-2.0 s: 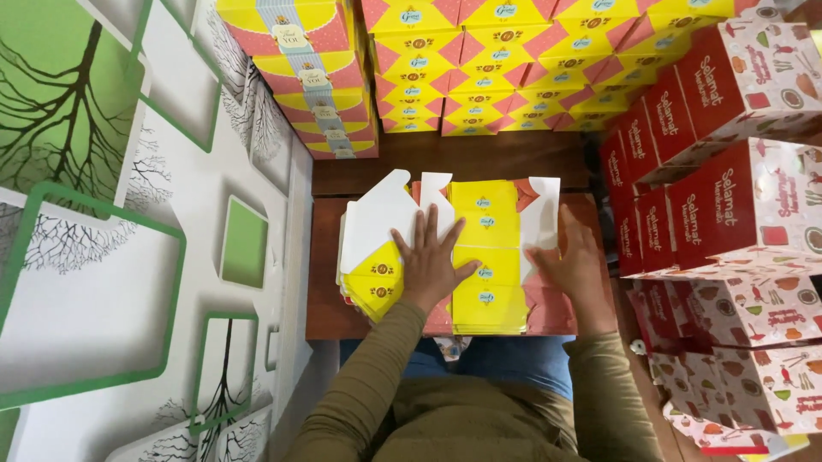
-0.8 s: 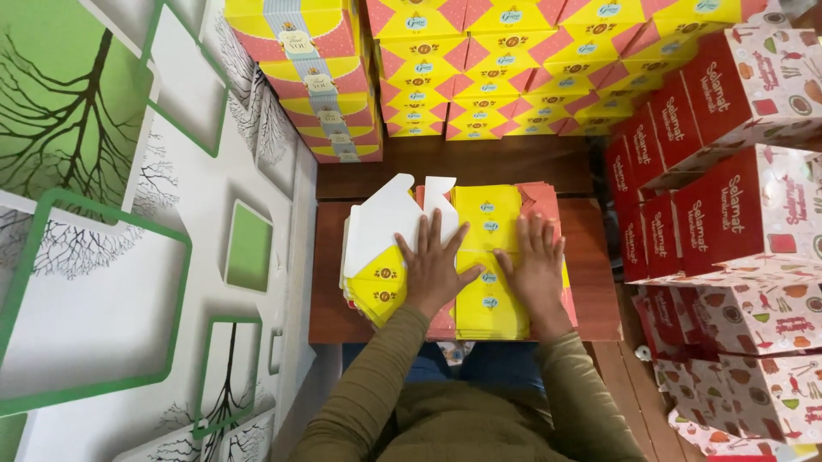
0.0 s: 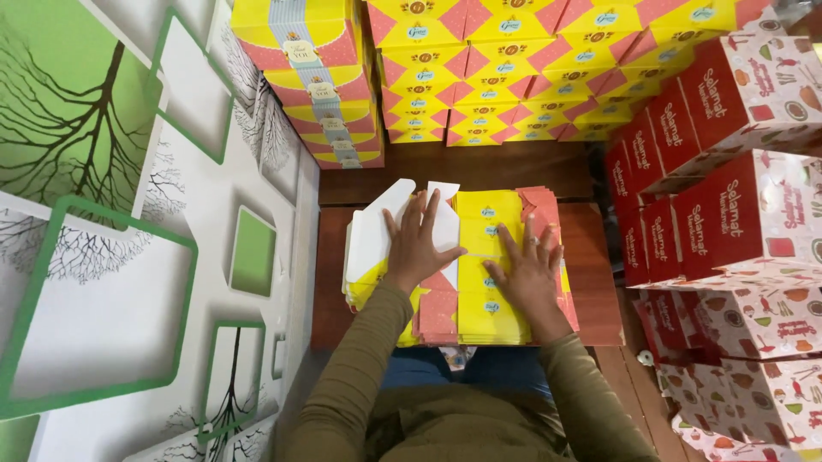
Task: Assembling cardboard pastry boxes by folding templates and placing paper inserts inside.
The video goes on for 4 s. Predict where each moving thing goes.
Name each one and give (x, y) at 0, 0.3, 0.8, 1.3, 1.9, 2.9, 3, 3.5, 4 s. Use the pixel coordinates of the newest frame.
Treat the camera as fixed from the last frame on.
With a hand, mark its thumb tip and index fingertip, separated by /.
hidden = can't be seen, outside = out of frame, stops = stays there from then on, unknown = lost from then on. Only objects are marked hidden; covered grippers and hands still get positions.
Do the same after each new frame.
left hand: (463, 247)/(438, 189) (461, 242)/(434, 196) (443, 229)/(439, 205) (408, 206)/(395, 181) (406, 242)/(395, 226) (410, 250)/(392, 221) (409, 264)/(400, 238) (464, 292)/(458, 268) (462, 259)/(461, 277)
right hand: (488, 259)/(501, 226) (479, 254)/(496, 225) (439, 265)/(448, 223) (432, 268)/(439, 223) (430, 268)/(438, 224) (471, 290)/(481, 257) (497, 302)/(507, 280) (558, 299)/(590, 277) (554, 286)/(565, 287)

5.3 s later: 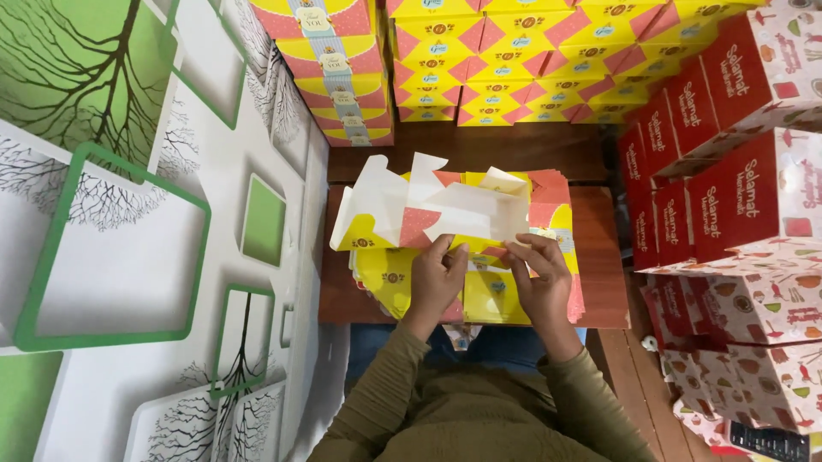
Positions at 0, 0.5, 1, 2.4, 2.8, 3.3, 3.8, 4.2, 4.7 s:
yellow and pink cardboard pastry box: (447, 213) (447, 216) (451, 236) (440, 229) (428, 223) (447, 232) (445, 258) (459, 243) (456, 236)
left hand: (465, 243)/(468, 247) (481, 256)/(461, 250) (484, 299)/(464, 287) (439, 243)/(459, 239) (464, 258)/(466, 244) (449, 268)/(452, 249) (452, 299)/(465, 264) (440, 293)/(463, 252) (430, 266)/(426, 242)
right hand: (507, 252)/(505, 243) (501, 257)/(517, 228) (516, 232)/(528, 201) (488, 267)/(491, 259) (478, 284)/(474, 260) (472, 250)/(469, 236) (481, 250)/(466, 251) (489, 261)/(490, 220) (497, 242)/(511, 240)

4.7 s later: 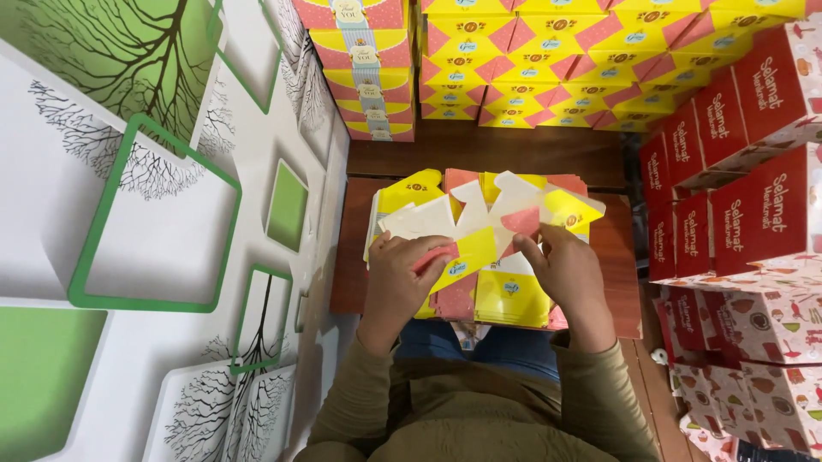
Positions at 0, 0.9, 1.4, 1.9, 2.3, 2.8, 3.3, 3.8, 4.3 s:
yellow and pink cardboard pastry box: (478, 234) (479, 228) (483, 215) (489, 207) (487, 213) (469, 225) (470, 228) (473, 228) (470, 221)
left hand: (452, 262)/(449, 237) (460, 253)/(463, 239) (471, 255)/(472, 233) (476, 259)/(473, 238) (433, 231)/(448, 205) (428, 234)/(445, 242) (442, 240)/(456, 252) (455, 235)/(472, 261) (471, 254)/(482, 236)
right hand: (518, 242)/(532, 242) (496, 247)/(505, 228) (487, 253)/(489, 232) (488, 258)/(490, 250) (484, 262)/(483, 249) (481, 264)/(476, 248) (501, 243)/(503, 257) (495, 242)/(492, 256) (491, 235)/(496, 245)

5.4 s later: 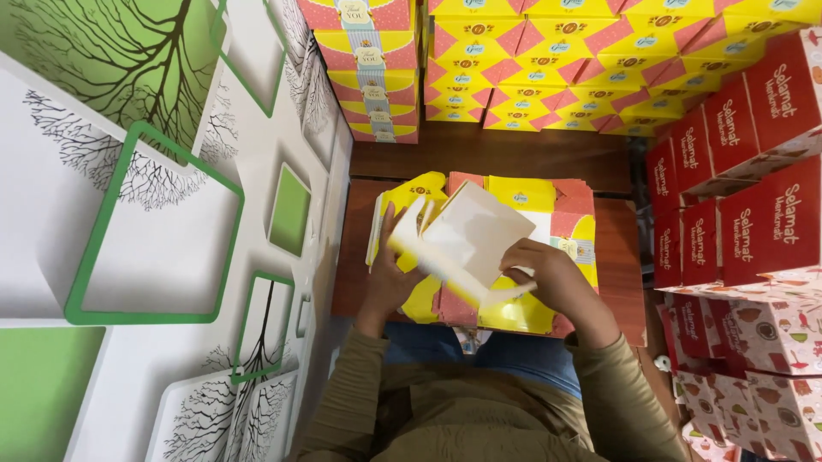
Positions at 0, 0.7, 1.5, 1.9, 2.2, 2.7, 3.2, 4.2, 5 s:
left hand: (436, 262)/(389, 205) (454, 266)/(414, 219) (460, 268)/(439, 214) (456, 211)/(469, 181) (473, 190)/(494, 176) (472, 189)/(493, 170) (468, 191)/(485, 165) (433, 197)/(423, 185) (426, 200)/(416, 180)
right hand: (508, 274)/(499, 271) (540, 238)/(536, 220) (498, 245)/(498, 243) (536, 217)/(513, 235) (500, 238)/(503, 250) (506, 233)/(507, 249) (494, 222)/(498, 221) (542, 240)/(539, 218) (525, 298)/(519, 288)

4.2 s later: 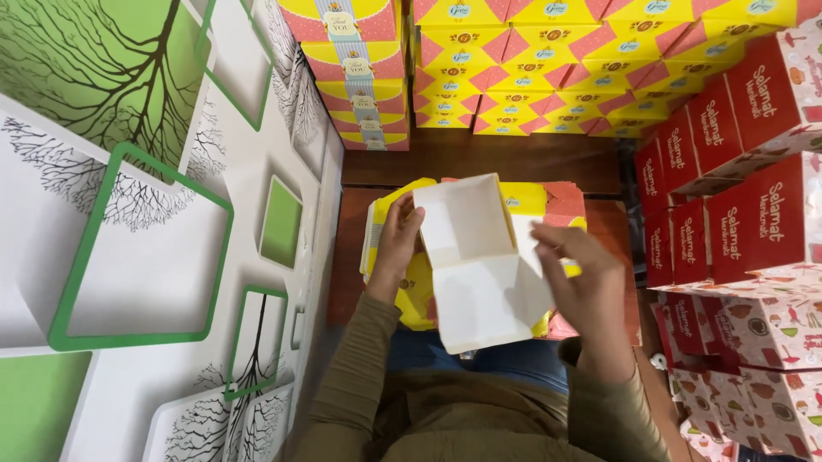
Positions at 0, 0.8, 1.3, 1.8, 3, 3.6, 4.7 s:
yellow and pink cardboard pastry box: (470, 246) (458, 253) (461, 230) (460, 229) (460, 229) (460, 229) (453, 232)
left hand: (424, 205)/(414, 193) (417, 207)/(406, 188) (425, 278)/(389, 212) (432, 248)/(412, 209) (421, 228)/(416, 211) (415, 229)/(413, 202) (412, 232)/(411, 211)
right hand: (532, 246)/(527, 225) (519, 303)/(512, 293) (525, 255)/(521, 248) (517, 241)/(521, 216) (495, 242)/(503, 210) stops

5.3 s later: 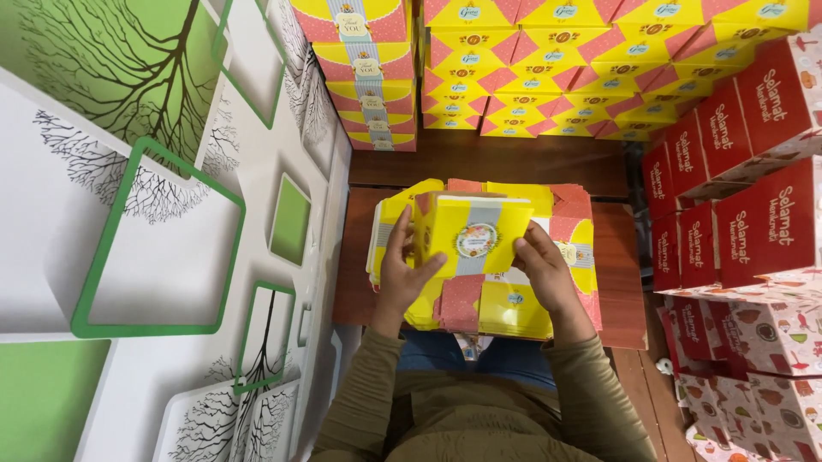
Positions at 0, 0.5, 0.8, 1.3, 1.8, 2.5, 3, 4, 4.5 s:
yellow and pink cardboard pastry box: (469, 235) (479, 232) (490, 236) (496, 237) (495, 233) (494, 224) (490, 217) stops
left hand: (447, 256)/(409, 208) (495, 270)/(432, 208) (512, 276)/(453, 210) (525, 287)/(454, 213) (524, 281)/(447, 214) (485, 256)/(445, 202) (511, 263)/(425, 204) (481, 252)/(433, 196) (458, 229)/(471, 202)
right hand: (521, 241)/(512, 219) (529, 232)/(556, 191) (479, 258)/(487, 223) (501, 249)/(522, 244) (508, 245)/(529, 248) (526, 238)/(544, 246) (502, 275)/(523, 277) (494, 233)/(510, 250) (488, 236)/(500, 246)

